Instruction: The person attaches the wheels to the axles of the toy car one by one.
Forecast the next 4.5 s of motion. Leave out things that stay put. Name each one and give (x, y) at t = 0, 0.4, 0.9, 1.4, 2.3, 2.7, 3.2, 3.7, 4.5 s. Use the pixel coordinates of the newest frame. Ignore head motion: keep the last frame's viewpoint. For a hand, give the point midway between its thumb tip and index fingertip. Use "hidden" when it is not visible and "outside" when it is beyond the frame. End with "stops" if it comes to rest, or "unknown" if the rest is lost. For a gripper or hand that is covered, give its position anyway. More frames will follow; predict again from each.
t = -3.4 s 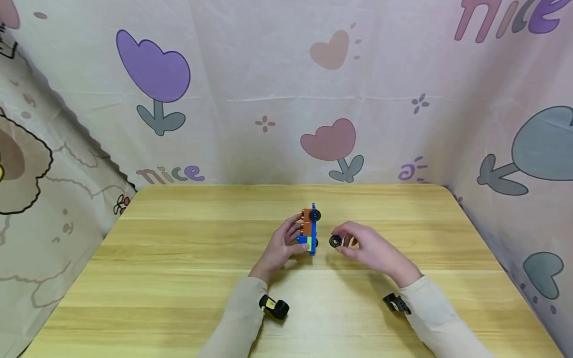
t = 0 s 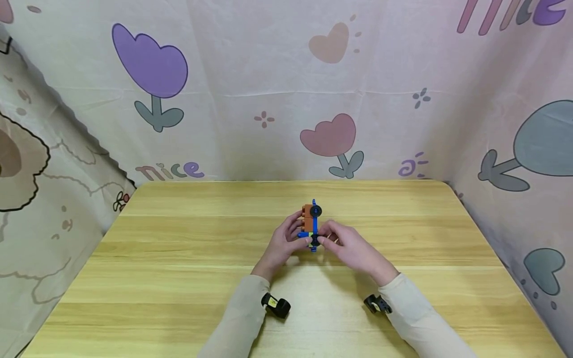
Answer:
blue and orange toy block car: (311, 225) (312, 225) (313, 222) (315, 224) (320, 238) (320, 241) (317, 230) (312, 218) (309, 205)
black toy wheel: (315, 240) (316, 240) (317, 238) (315, 240) (315, 255) (313, 257) (303, 241) (297, 227) (295, 213)
left hand: (301, 225) (302, 224) (304, 222) (304, 224) (310, 236) (310, 239) (295, 226) (287, 215) (286, 204)
right hand: (313, 240) (313, 240) (314, 238) (320, 232) (322, 220) (323, 226) (327, 226) (324, 215) (320, 204)

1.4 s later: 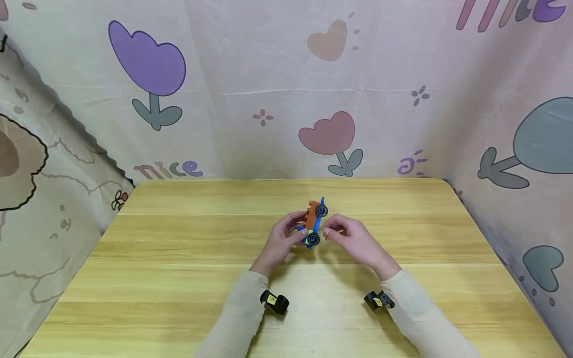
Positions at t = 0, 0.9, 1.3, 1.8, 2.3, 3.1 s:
blue and orange toy block car: (314, 223) (319, 237) (319, 240) (316, 229) (311, 217) (308, 204)
black toy wheel: (313, 239) (314, 254) (312, 256) (302, 240) (296, 226) (294, 212)
left hand: (303, 222) (309, 235) (308, 237) (294, 225) (286, 214) (284, 202)
right hand: (319, 231) (321, 218) (322, 225) (326, 225) (322, 214) (319, 203)

